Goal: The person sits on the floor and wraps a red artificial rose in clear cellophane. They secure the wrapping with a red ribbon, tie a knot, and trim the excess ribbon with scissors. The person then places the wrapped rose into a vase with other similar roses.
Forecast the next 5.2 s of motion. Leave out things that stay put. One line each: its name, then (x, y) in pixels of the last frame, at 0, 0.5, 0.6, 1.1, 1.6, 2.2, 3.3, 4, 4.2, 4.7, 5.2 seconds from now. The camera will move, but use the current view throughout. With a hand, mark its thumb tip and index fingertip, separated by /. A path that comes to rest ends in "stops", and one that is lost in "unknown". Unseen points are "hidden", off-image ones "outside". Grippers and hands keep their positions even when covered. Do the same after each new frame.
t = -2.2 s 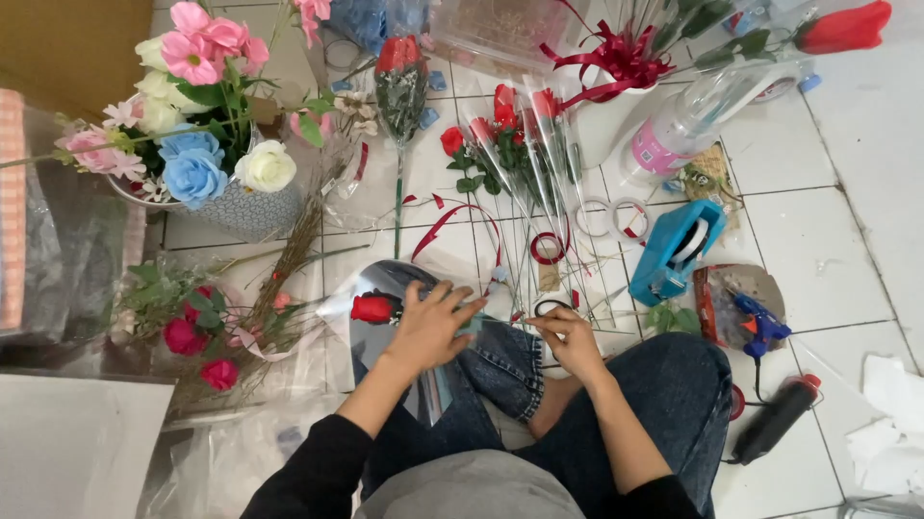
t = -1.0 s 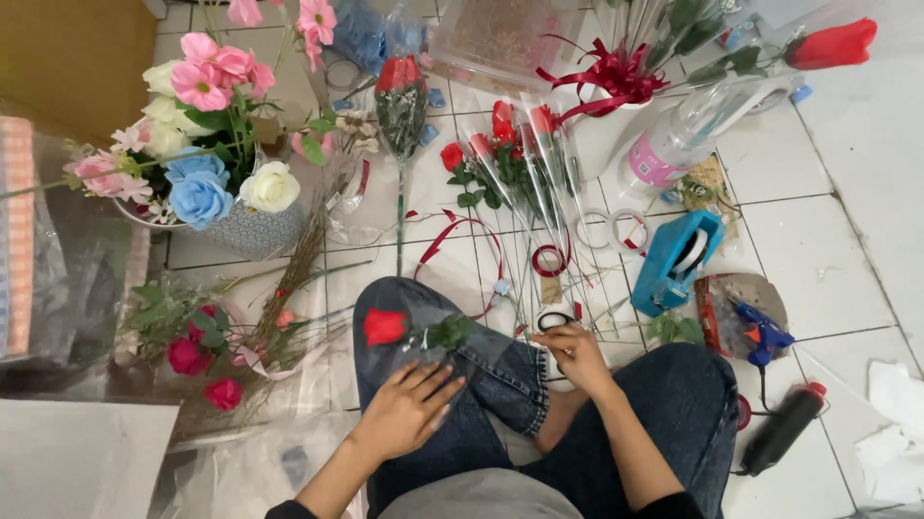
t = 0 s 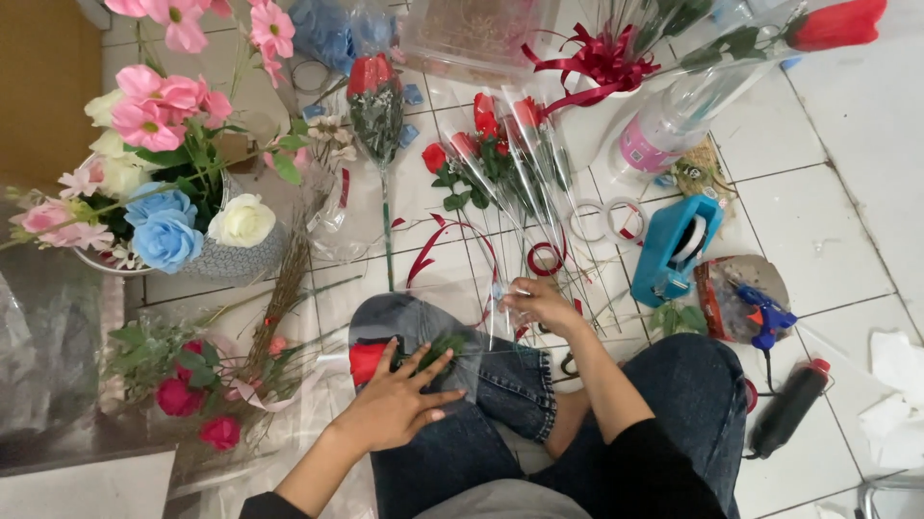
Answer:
red artificial rose: (404, 360) (400, 363) (402, 364) (406, 360) (439, 356) (442, 271) (565, 220) (561, 258) (556, 241) (560, 247) (496, 240)
clear cellophane sheet: (427, 343) (428, 339) (429, 338) (434, 337) (442, 361) (452, 277) (569, 221) (566, 248) (578, 252) (559, 226) (491, 220)
left hand: (446, 414)/(464, 395) (455, 430)/(450, 396) (465, 434)/(450, 394) (439, 373)/(444, 370) (395, 337)/(418, 331) (452, 282)/(455, 236) (603, 257)/(563, 254) (535, 256)/(629, 202) (618, 247)/(724, 251) (596, 329)/(570, 299) (542, 290)/(546, 276)
right hand: (504, 302)/(501, 296) (484, 260)/(486, 257) (472, 270)/(477, 269) (475, 259)/(465, 252) (467, 390)/(449, 369) (484, 319)/(499, 302) (534, 300)/(543, 284) (532, 305)/(543, 322) (536, 305)/(539, 327) (554, 310)/(552, 306) (553, 308)/(564, 268)

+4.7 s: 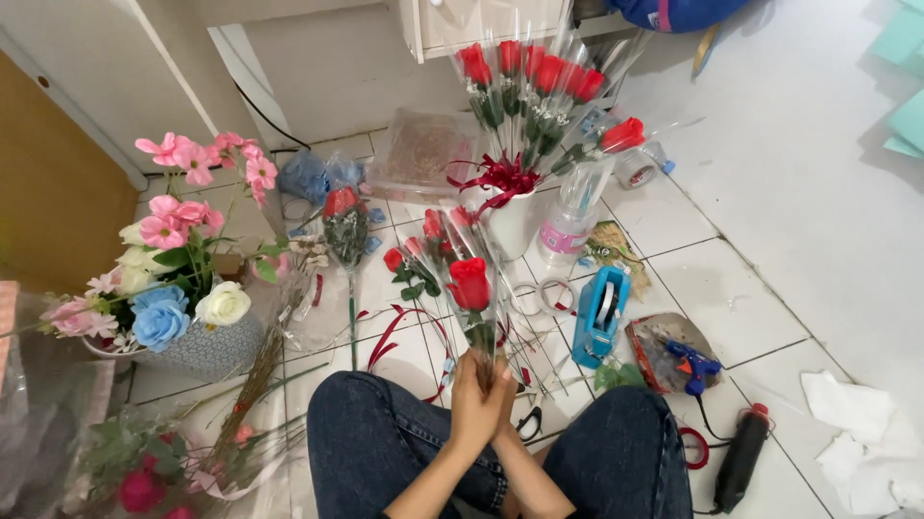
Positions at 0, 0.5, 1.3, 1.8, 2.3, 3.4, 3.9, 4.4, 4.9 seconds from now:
red artificial rose: (475, 308) (426, 309) (496, 312) (493, 317) (497, 331) (515, 307) (531, 300) (535, 295) (527, 290)
clear cellophane sheet: (472, 291) (420, 294) (497, 296) (492, 297) (498, 315) (517, 293) (536, 283) (543, 270) (536, 263)
left hand: (508, 370)/(490, 351) (464, 344)/(468, 335) (524, 365)/(512, 345) (519, 364)/(511, 372) (530, 370)/(520, 378) (521, 366)/(529, 367) (524, 391)/(527, 356) (509, 369)/(497, 362) (505, 366)/(504, 361)
right hand: (479, 363)/(481, 363) (479, 363)/(492, 333) (471, 314)/(524, 244) (530, 278)/(546, 247) (470, 303)/(466, 287) (492, 339)/(504, 320) (507, 328)/(528, 323) (511, 315)/(529, 311) (500, 303)/(518, 296)

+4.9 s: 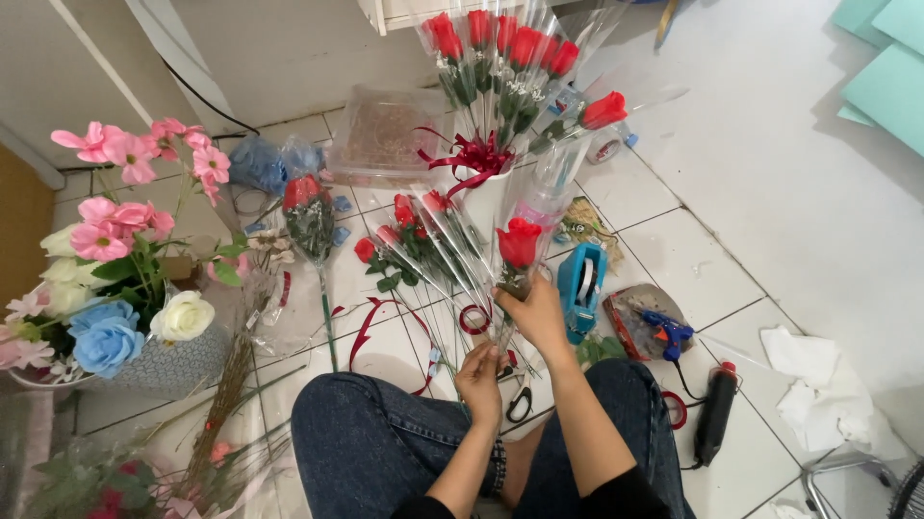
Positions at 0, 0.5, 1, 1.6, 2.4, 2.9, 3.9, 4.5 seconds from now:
red artificial rose: (514, 271) (502, 277) (520, 275) (517, 274) (534, 206) (459, 299) (449, 283) (473, 330)
clear cellophane sheet: (521, 242) (502, 251) (529, 242) (527, 242) (557, 174) (486, 269) (459, 260) (491, 311)
left hand: (494, 348)/(493, 343) (523, 352)/(512, 346) (512, 367)/(510, 350) (497, 349)/(480, 352) (479, 303)/(477, 296) (386, 385)/(390, 382) (391, 378)/(390, 409) (392, 420)/(394, 443)
right hand: (491, 287)/(507, 278) (485, 300)/(497, 297) (494, 304)/(505, 276) (497, 280)/(511, 263) (502, 219)/(507, 214) (546, 216)/(536, 217) (548, 226)/(577, 213) (517, 245)/(510, 261)

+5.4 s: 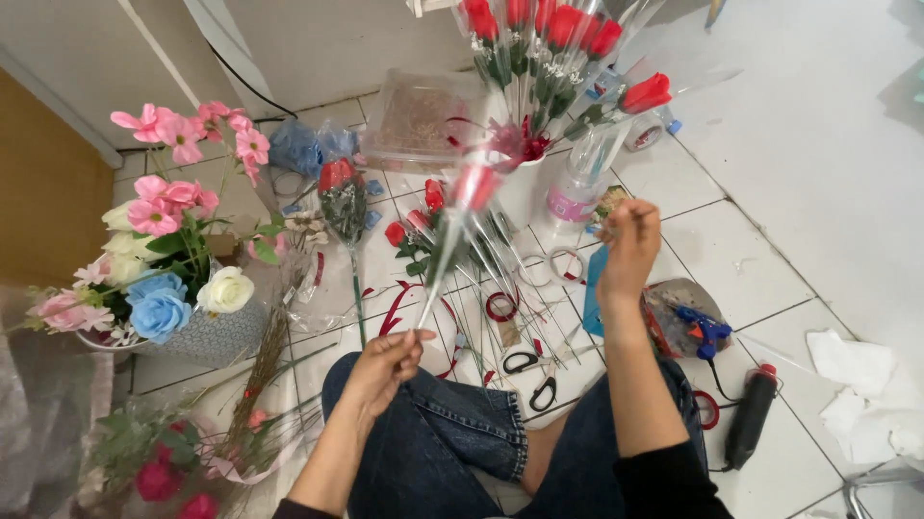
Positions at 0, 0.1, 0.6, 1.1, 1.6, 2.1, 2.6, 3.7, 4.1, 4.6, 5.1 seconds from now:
red artificial rose: (458, 221) (430, 186) (455, 191) (469, 181) (476, 180) (484, 219) (500, 260) stops
clear cellophane sheet: (469, 192) (433, 151) (448, 149) (462, 140) (474, 140) (483, 174) (500, 231) (503, 248) stops
left hand: (413, 334)/(430, 336) (421, 312)/(440, 309) (472, 320)/(492, 299) (473, 312)/(484, 297) (487, 322)/(484, 313) (485, 305)/(490, 308) (496, 334)/(498, 327) stops
right hand: (623, 206)/(621, 209) (558, 245)/(557, 252) (482, 321)/(472, 308) (472, 317)/(481, 310) (475, 312)/(486, 307) (476, 315)/(476, 291) (470, 297)/(480, 294) (470, 212)/(470, 203) (470, 211)/(468, 193) (467, 198)/(469, 188) (474, 215)/(460, 205)

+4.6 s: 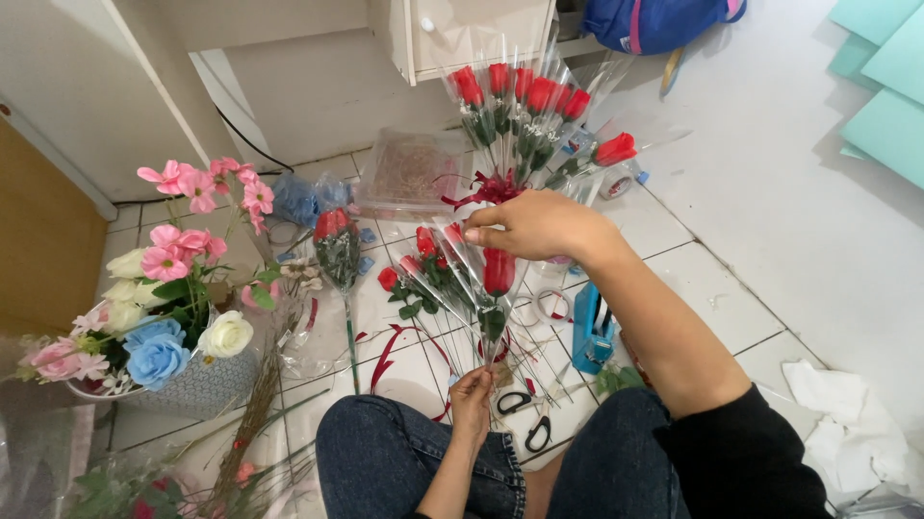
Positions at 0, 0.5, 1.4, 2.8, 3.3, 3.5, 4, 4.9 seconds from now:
red artificial rose: (495, 300) (491, 302) (477, 293) (437, 251) (403, 247) (414, 261) (435, 288) (383, 271)
clear cellophane sheet: (497, 277) (492, 279) (477, 267) (424, 217) (377, 207) (386, 216) (416, 243) (347, 226)
left hand: (488, 374)/(489, 363) (488, 374)/(488, 363) (482, 373)/(481, 362) (471, 342)/(477, 335) (462, 342)/(470, 331) (470, 343)/(476, 343) (479, 356)/(484, 348) (464, 355)/(472, 345)
right hand: (467, 234)/(466, 227) (473, 249)/(459, 242) (561, 186)/(551, 183) (599, 353)/(599, 355) (551, 339)/(547, 336) (520, 342)/(515, 306) (487, 361)/(494, 356) (485, 376)/(475, 355)

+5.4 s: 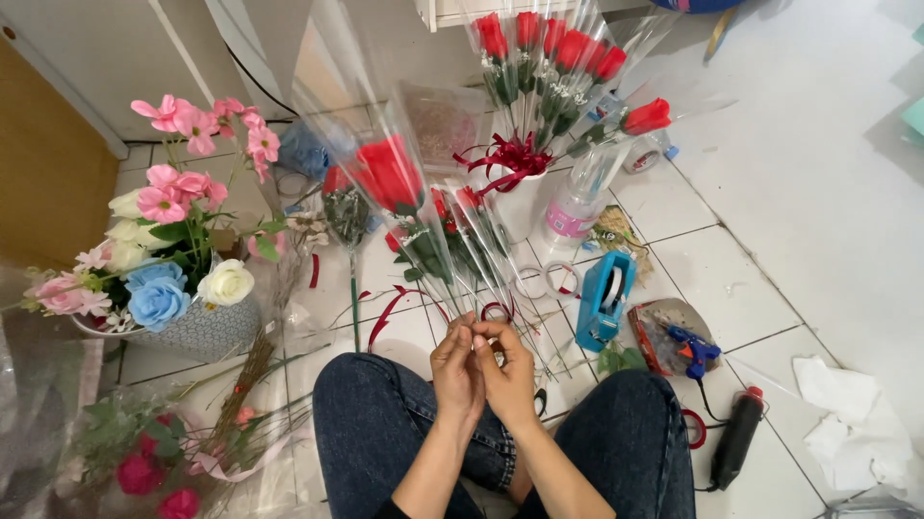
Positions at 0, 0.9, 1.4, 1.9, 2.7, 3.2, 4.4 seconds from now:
red artificial rose: (410, 219) (420, 224) (452, 215) (470, 213) (497, 223) (502, 206) (505, 197)
clear cellophane sheet: (390, 173) (394, 177) (441, 165) (463, 163) (500, 172) (511, 161) (517, 156)
right hand: (478, 337)/(472, 328) (484, 342)/(480, 336) (483, 339)/(480, 333) (490, 334)/(488, 331) (489, 331)/(489, 331) (476, 320)/(483, 326) (467, 310)/(483, 314)

